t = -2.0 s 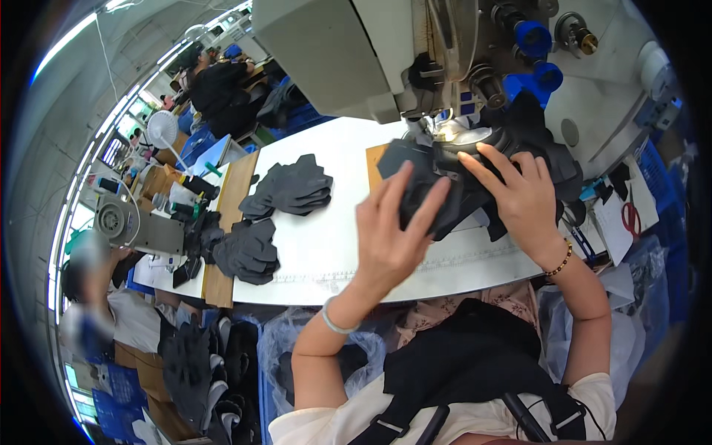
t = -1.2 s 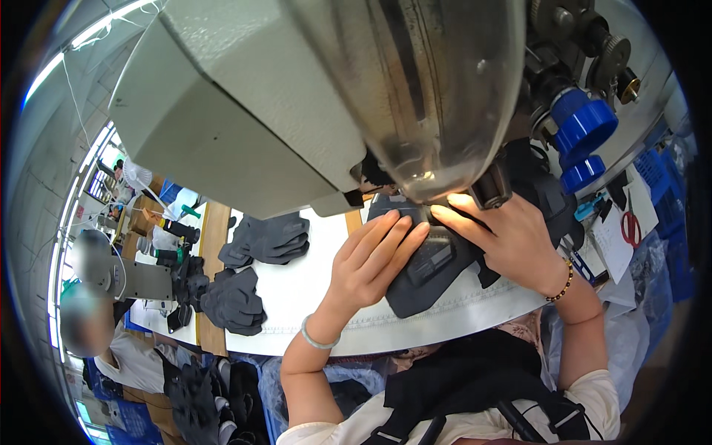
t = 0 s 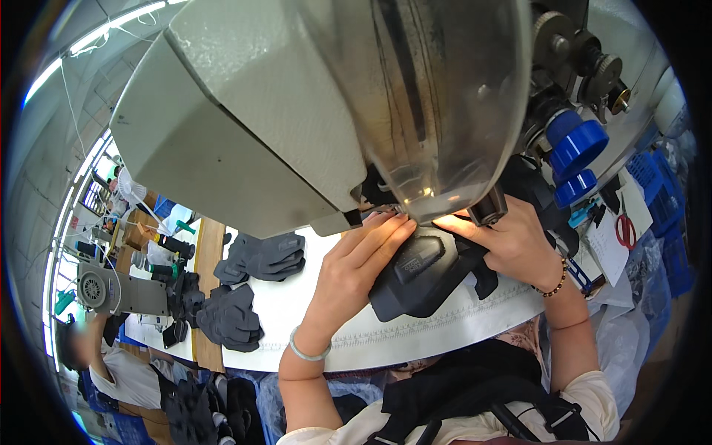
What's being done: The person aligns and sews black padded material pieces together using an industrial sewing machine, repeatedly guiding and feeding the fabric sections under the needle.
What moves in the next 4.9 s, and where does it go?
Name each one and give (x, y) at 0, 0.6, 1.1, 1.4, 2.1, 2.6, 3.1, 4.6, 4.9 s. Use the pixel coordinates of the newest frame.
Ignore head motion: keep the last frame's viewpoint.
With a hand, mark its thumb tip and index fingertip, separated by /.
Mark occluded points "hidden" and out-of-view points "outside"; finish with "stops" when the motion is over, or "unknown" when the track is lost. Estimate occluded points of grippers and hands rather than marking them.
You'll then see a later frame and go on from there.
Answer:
black padded shoe piece with grey fabric panel: (421, 265) (425, 265) (422, 260) (425, 262) (433, 246) (436, 247) (436, 240) (435, 248) (449, 246)
left hand: (390, 258)/(411, 221) (396, 259)/(408, 228) (391, 253)/(410, 217) (396, 256)/(414, 223) (407, 277)/(418, 230) (414, 264)/(425, 231) (410, 255)/(418, 228) (403, 260)/(418, 225) (400, 248)/(414, 219)
right hand: (472, 234)/(444, 222) (484, 237)/(440, 220) (473, 228)/(442, 217) (476, 232)/(444, 219) (476, 225)/(448, 208) (480, 228)/(451, 214) (476, 231)/(453, 214) (456, 262)/(444, 226) (483, 243)/(477, 201)

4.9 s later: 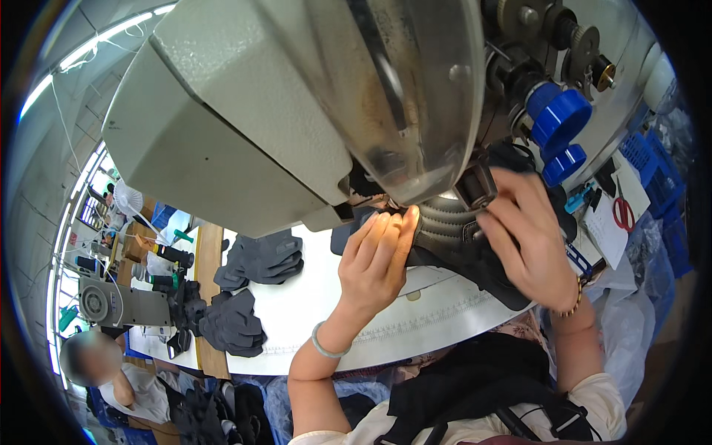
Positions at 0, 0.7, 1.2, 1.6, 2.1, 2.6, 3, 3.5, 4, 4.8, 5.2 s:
black padded shoe piece with grey fabric panel: (445, 238) (449, 261) (448, 258) (443, 266) (441, 266) (442, 264) (442, 273) (481, 243) (447, 229) stops
left hand: (396, 243)/(408, 214) (382, 268)/(402, 220) (388, 253)/(404, 218) (396, 246)/(398, 225) (383, 247)/(400, 218) (384, 242)/(400, 212) (376, 241)/(398, 216) (378, 227)/(381, 208) (373, 234)/(387, 212) stops
right hand: (479, 232)/(469, 191) (444, 229)/(433, 198) (444, 221)/(433, 198) (442, 222)/(436, 202) (440, 220)/(436, 209) (440, 216)/(432, 204) (435, 218)/(443, 199) (413, 267)/(410, 246) (422, 283)/(419, 242) (417, 280)/(415, 241) (420, 276)/(416, 234)

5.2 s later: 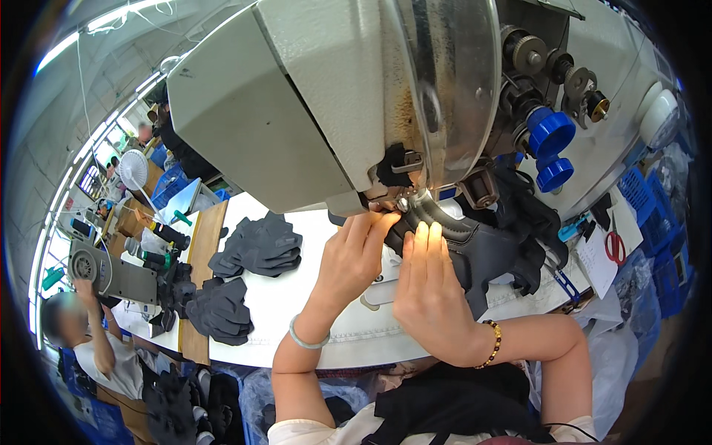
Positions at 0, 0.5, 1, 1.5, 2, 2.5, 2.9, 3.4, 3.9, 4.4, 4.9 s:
black padded shoe piece with grey fabric panel: (449, 236) (445, 227) (424, 227) (412, 229) (403, 228) (406, 233) (404, 237) (394, 229) (392, 226) stops
left hand: (377, 235)/(391, 216) (387, 238)/(394, 212) (384, 237)/(385, 217) (391, 239)/(393, 217) (365, 248)/(395, 221) (371, 253)/(402, 224) (379, 251)/(396, 224) (387, 251)/(408, 224) (383, 247)/(406, 221) (385, 244)/(403, 219) (384, 244)/(399, 218)
right hand: (416, 279)/(417, 238) (429, 270)/(425, 237) (435, 259)/(428, 222) (444, 259)/(432, 223) (445, 243)/(430, 218) (449, 233)/(435, 224) (455, 225)/(431, 219) (449, 223)/(440, 216) (447, 219)/(437, 216) (446, 218)/(438, 212) (451, 210)/(440, 207)

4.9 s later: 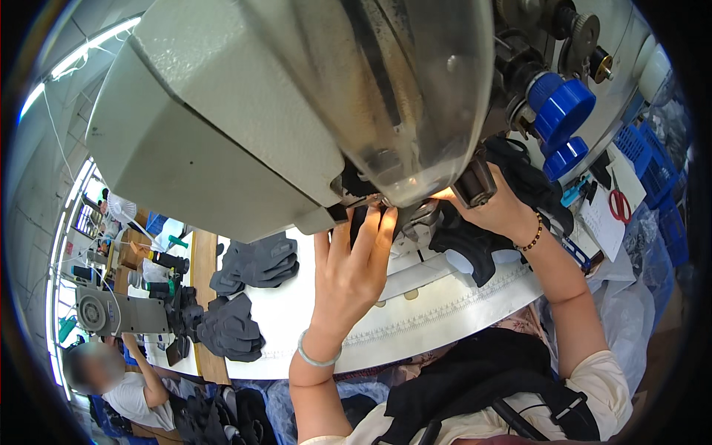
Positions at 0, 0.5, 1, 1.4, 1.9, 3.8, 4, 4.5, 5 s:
black padded shoe piece with grey fabric panel: (380, 219) (377, 221) (384, 245) (387, 246) (395, 243) (395, 244) (399, 244) (395, 233) (394, 225)
left hand: (377, 242)/(388, 214) (374, 244)/(387, 215) (354, 261)/(383, 225) (362, 261)/(389, 226) (380, 261)/(399, 220) (393, 248)/(405, 238) (391, 240)/(408, 231) (375, 249)/(391, 225) (376, 245)/(391, 220)
right hand: (444, 196)/(431, 195) (439, 189)/(427, 183) (435, 184)/(428, 173) (433, 178)/(431, 168) (442, 164)/(440, 162) (436, 253)/(432, 244) (437, 250)/(434, 240) (430, 249)/(422, 235) (426, 248)/(414, 231)

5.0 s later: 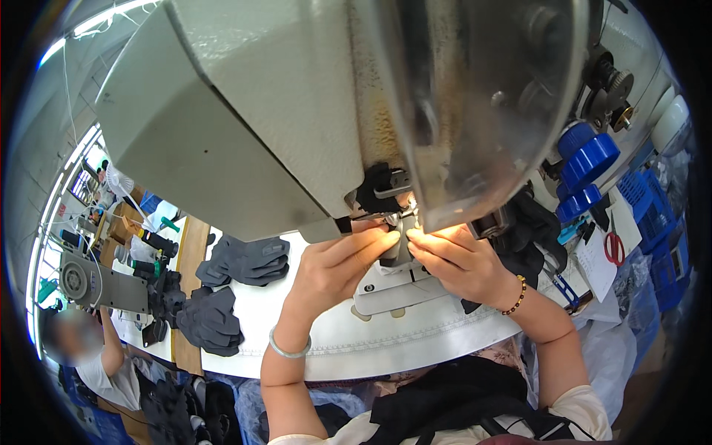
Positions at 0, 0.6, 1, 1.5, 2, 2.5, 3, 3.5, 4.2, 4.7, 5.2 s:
black padded shoe piece with grey fabric panel: (393, 243) (393, 243) (389, 236) (386, 230) (385, 235) (372, 229) (371, 227) (371, 225) (348, 241) (344, 241) (352, 257)
left hand: (371, 260)/(390, 237) (374, 256)/(389, 240) (378, 257)/(390, 238) (384, 251)/(393, 239) (382, 251)/(391, 241) (381, 245)/(379, 231) (385, 248)/(379, 235) (391, 251)/(383, 231) (402, 254)/(395, 242) (392, 253)/(390, 239) (379, 238)/(356, 209)
right hand: (421, 269)/(412, 251) (425, 262)/(415, 249) (422, 255)/(415, 246) (422, 253)/(417, 242) (423, 254)/(416, 246) (430, 235)/(431, 224) (434, 161)/(427, 160) (414, 159)/(407, 155) (423, 171)/(416, 159) (415, 195)/(407, 176) (419, 193)/(412, 182)

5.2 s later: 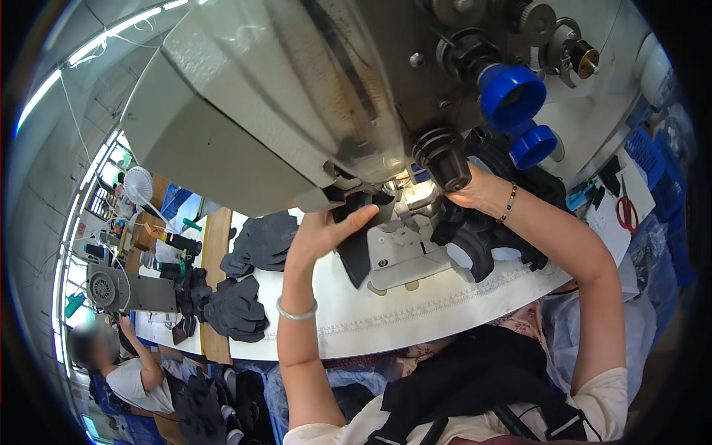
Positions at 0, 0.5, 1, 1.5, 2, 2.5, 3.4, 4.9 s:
black padded shoe piece with grey fabric panel: (358, 231) (372, 239) (377, 243) (379, 241) (377, 240) (314, 318) hidden hidden
black padded shoe piece with white tips: hidden hidden hidden hidden hidden hidden (535, 275) (394, 238)
flat dark grey fabric panel: hidden hidden hidden hidden hidden hidden (271, 238) (267, 330)
left hand: (380, 211)/(360, 187) (388, 220)/(369, 192) (390, 222)/(372, 195) (389, 215)/(372, 196) (390, 213)/(373, 199) (299, 294)/(291, 288) (299, 239)/(289, 222) (401, 237)/(393, 218)
right hand: (418, 166)/(411, 156) (425, 162)/(414, 150) (433, 163)/(419, 145) (412, 171)/(402, 151) (421, 164)/(416, 147) (449, 129)/(441, 120) (561, 243)/(557, 218) (437, 236)/(424, 237)

